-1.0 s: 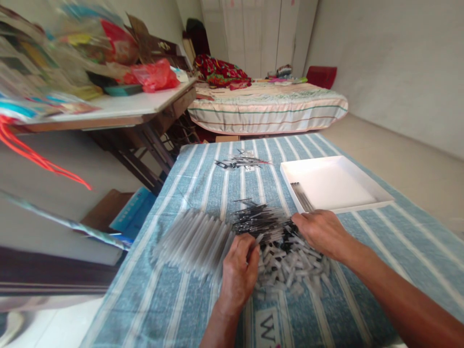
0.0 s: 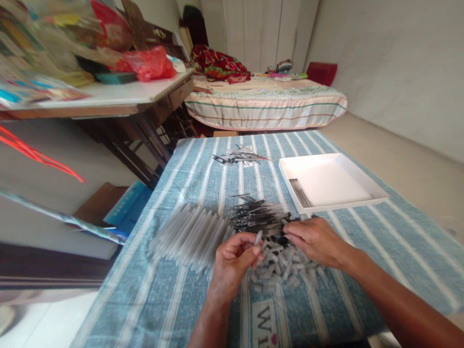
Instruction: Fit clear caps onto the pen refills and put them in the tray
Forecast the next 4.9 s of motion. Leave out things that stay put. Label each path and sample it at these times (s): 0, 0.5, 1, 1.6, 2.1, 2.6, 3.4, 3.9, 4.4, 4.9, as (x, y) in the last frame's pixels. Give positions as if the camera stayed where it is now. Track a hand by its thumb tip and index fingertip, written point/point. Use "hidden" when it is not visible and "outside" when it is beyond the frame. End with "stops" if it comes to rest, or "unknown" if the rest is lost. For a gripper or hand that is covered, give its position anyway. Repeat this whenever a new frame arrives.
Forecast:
translucent gray pen barrel: (257, 242) (258, 242) (256, 242) (257, 242) (255, 241) (251, 242) (259, 249) (264, 254) (266, 258) (266, 259)
left hand: (261, 247)/(260, 243) (261, 249)/(262, 231) (260, 249)/(260, 232) (260, 249)/(260, 233) (263, 249)/(262, 239) (261, 249)/(258, 246) (268, 256)/(267, 254) (275, 265)/(273, 264) (276, 266)/(276, 267) (276, 263)/(279, 270)
right hand: (289, 234)/(285, 236) (278, 238)/(278, 241) (272, 238)/(275, 239) (272, 238)/(270, 238) (272, 244)/(269, 250) (266, 251)/(261, 253) (272, 253)/(270, 254) (273, 248)/(272, 250) (273, 251)/(272, 255) (275, 252)/(282, 262)

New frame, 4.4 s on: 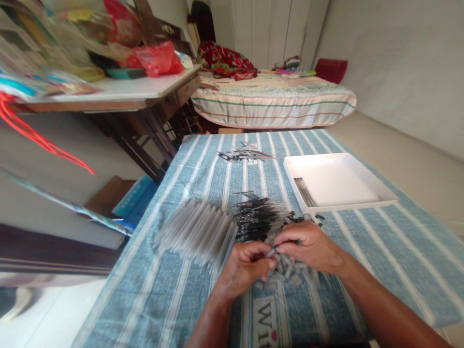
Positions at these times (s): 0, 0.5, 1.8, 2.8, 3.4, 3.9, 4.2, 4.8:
translucent gray pen barrel: (268, 254) (269, 256) (271, 255) (266, 244) (263, 241) (248, 241) (246, 240) (249, 244)
left hand: (278, 263)/(278, 264) (279, 260)/(281, 267) (278, 261)/(280, 264) (273, 253)/(274, 252) (268, 250)/(266, 256) (253, 236)/(251, 240) (250, 234)/(248, 232) (248, 235)/(247, 232)
right hand: (276, 248)/(275, 252) (277, 249)/(284, 259) (276, 247)/(291, 261) (270, 239)/(283, 250) (277, 240)/(281, 248) (281, 266)/(279, 274) (276, 264)/(278, 270) (280, 263)/(278, 270)

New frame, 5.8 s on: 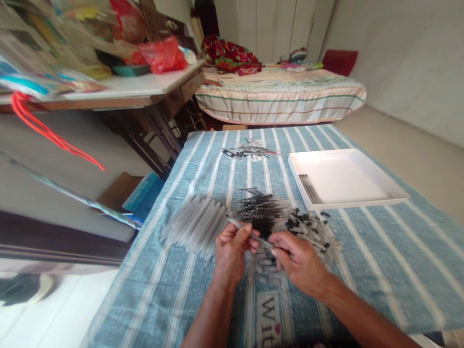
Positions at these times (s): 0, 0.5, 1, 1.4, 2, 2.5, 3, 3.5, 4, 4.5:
translucent gray pen barrel: (251, 235) (253, 231) (317, 173) (314, 185) stops
clear pen cap: (270, 247) (263, 241) hidden hidden hidden hidden hidden hidden hidden hidden
left hand: (253, 227)/(251, 229) (255, 227)/(256, 231) (260, 228)/(259, 228) (259, 228)/(259, 230) (254, 226)/(254, 228) (250, 226)/(250, 228) (235, 226)/(236, 220) (237, 235)/(239, 232) (239, 233)/(240, 236) (248, 226)/(245, 224)
right hand: (274, 251)/(270, 246) (267, 248)/(263, 250) (321, 185)/(322, 188) (317, 192)/(320, 196) (323, 188)/(326, 193) (281, 231)/(282, 236) (272, 232)/(271, 238) (272, 236)/(270, 238) (275, 231)/(272, 234) (282, 231)/(276, 233)

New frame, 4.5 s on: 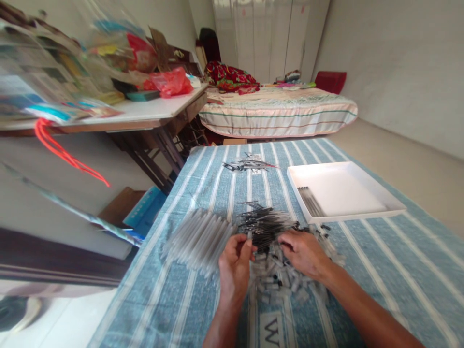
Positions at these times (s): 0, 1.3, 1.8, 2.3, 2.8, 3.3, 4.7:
translucent gray pen barrel: (249, 239) (250, 241) (258, 250) (264, 256) (266, 253) (262, 248) (273, 261)
thin black pen refill: (273, 244) (268, 232) (274, 232) (275, 242) (269, 245) hidden hidden
left hand: (251, 241)/(248, 239) (254, 241)/(253, 242) (262, 247)/(261, 247) (270, 255)/(270, 256) (268, 253)/(271, 256) (264, 251)/(266, 250) (276, 264)/(277, 264)
right hand: (285, 246)/(279, 247) (283, 232)/(282, 237) (294, 229)/(289, 231) (290, 230)/(287, 234) (277, 248)/(275, 249) (281, 277)/(279, 285) (280, 257)/(278, 257)

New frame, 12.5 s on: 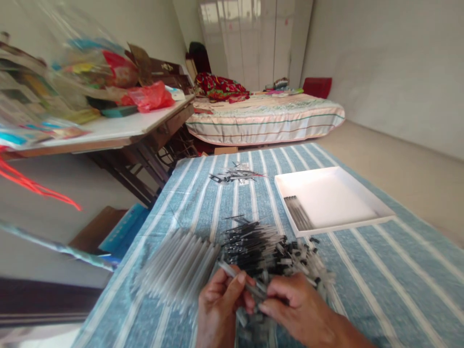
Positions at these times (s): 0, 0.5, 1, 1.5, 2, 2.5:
translucent gray pen barrel: (241, 279) (287, 213) (309, 211) (305, 213) stops
left hand: (248, 273)/(245, 277) (248, 273)/(245, 268) (236, 283)/(234, 279) (219, 282)/(218, 279) (219, 275)/(221, 275) (218, 276)/(222, 275)
right hand: (266, 304)/(268, 320) (297, 225)/(296, 232) (312, 215)/(314, 219) (313, 216)/(316, 222) (302, 229)/(302, 233) (268, 261)/(270, 270)

